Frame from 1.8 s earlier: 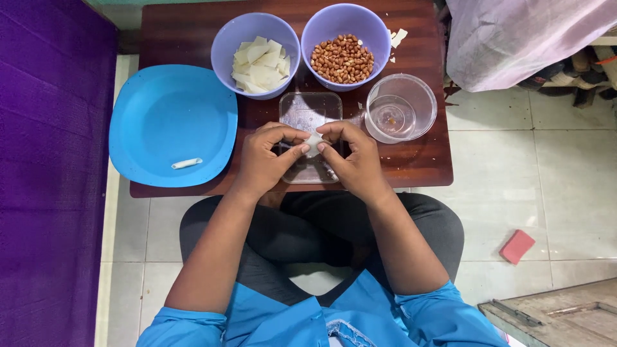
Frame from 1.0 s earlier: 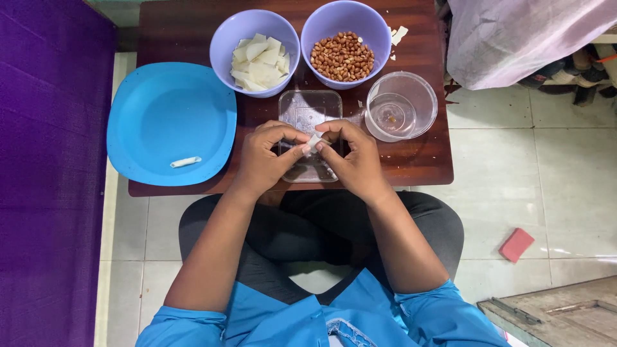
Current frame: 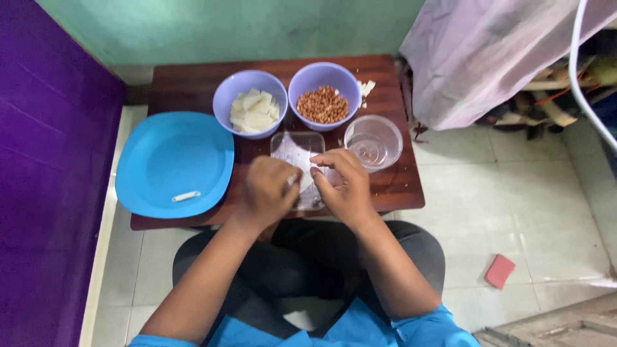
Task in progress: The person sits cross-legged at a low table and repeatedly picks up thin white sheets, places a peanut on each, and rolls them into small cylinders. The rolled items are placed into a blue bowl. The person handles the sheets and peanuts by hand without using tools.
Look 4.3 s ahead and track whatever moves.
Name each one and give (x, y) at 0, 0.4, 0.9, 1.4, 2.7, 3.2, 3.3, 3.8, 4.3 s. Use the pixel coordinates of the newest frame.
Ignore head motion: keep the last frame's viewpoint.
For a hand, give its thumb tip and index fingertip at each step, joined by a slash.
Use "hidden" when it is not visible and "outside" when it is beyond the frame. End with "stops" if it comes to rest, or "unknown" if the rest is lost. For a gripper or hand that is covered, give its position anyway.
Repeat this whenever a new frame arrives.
clear rectangular plastic tray: (298, 171) (298, 171) (298, 171) (298, 171) (293, 179) (299, 182) stops
small bunch of white sheets: hidden (241, 157) (241, 157) (241, 157) hidden hidden hidden (232, 131) hidden
small bunch of white sheets: hidden hidden (267, 198) (267, 178) (273, 161) (283, 167) (282, 167) (244, 130) hidden
left hand: (300, 180)/(299, 175) (323, 124)/(320, 128) (314, 117)/(320, 105) (261, 201)/(261, 186) (247, 162)/(251, 163) (244, 162)/(250, 165) (243, 162)/(249, 163) (230, 136)/(235, 124) (279, 148)/(284, 136)
right hand: (312, 170)/(310, 160) (342, 117)/(345, 116) (336, 110)/(329, 99) (284, 185)/(270, 164) (279, 161)/(278, 151) (294, 165)/(291, 159) (292, 163)/(288, 157) (269, 124)/(265, 109) (347, 109)/(344, 103)

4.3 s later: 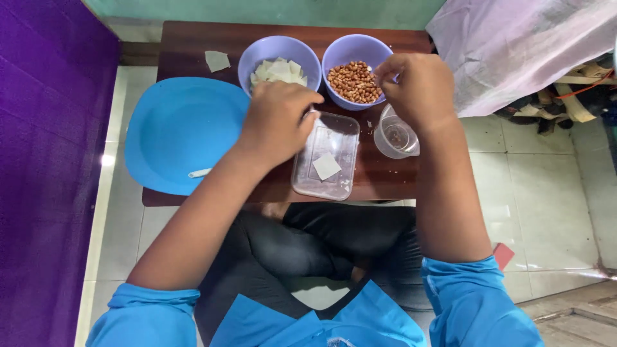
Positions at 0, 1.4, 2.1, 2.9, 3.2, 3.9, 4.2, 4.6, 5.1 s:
thin white square sheet: (326, 166) (326, 166) (326, 166) (326, 166) (326, 166) (326, 166) (326, 166) (321, 165) (319, 152)
thin white square sheet: (217, 61) (249, 79) hidden hidden hidden hidden hidden hidden hidden
left hand: (312, 114)/(319, 101) (240, 73)/(242, 66) (335, 90)/(339, 94) (341, 84)/(337, 93) (343, 86)/(340, 87) (320, 150)/(324, 146) (321, 153)/(322, 144) (319, 156)/(318, 151) (311, 147)/(303, 140)
right hand: (384, 79)/(381, 72) (260, 83)/(245, 42) (376, 91)/(369, 90) (363, 91)/(370, 95) (361, 97)/(367, 95) (331, 149)/(331, 144) (329, 152)/(331, 146) (329, 154)/(332, 150) (333, 152)/(334, 146)

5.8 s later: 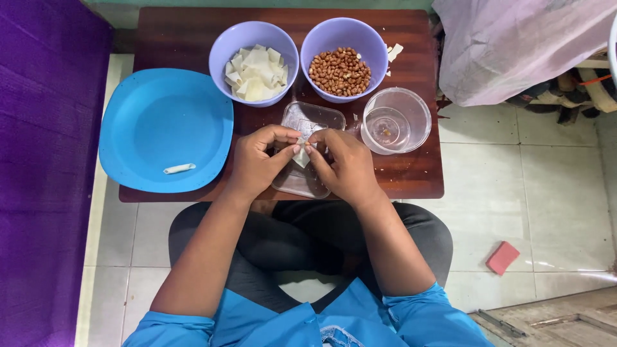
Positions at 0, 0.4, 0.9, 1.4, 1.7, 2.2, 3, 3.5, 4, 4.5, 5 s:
left hand: (299, 149)/(300, 136) (298, 147)/(299, 133) (298, 152)/(304, 133) (289, 144)/(288, 134) (286, 145)/(285, 133) (292, 146)/(286, 132) (296, 146)/(287, 139) (299, 146)/(289, 135) (296, 144)/(288, 138) (298, 146)/(292, 135) (297, 147)/(292, 132)

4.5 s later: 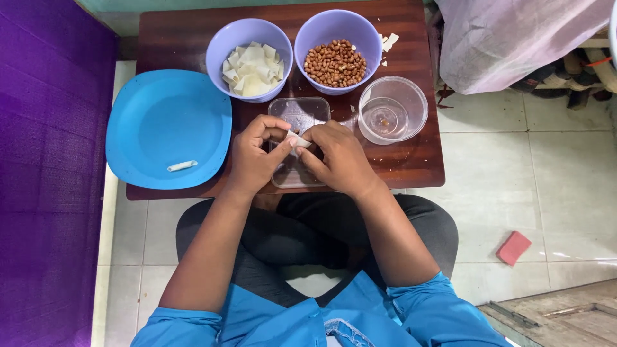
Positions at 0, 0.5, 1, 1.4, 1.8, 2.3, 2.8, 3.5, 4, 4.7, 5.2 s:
right hand: (298, 151)/(303, 145) (304, 145)/(308, 142) stops

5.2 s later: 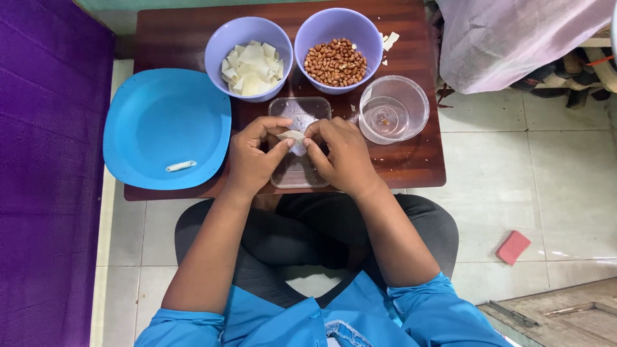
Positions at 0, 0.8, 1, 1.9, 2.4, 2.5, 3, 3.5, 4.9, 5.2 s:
thin white square sheet: (293, 137) (298, 136) (299, 136) (296, 136) (298, 137) (298, 135) (301, 139) (300, 142) (308, 149) (306, 148)
left hand: (292, 143)/(290, 125) (294, 143)/(290, 120) (294, 144)/(290, 117) (297, 145)/(290, 111) (300, 146)/(294, 116) (300, 145)/(292, 114) (296, 142)/(292, 118) (298, 145)/(295, 123) (305, 154)/(306, 137) (302, 150)/(305, 134)
right hand: (306, 143)/(307, 139) (310, 140)/(310, 140) (311, 139)/(310, 140) (307, 144)/(309, 140) (307, 142)/(309, 139) (308, 142)/(308, 139) (304, 146)/(304, 129) (305, 150)/(307, 145) (311, 150)/(311, 150) (314, 148)/(312, 150)

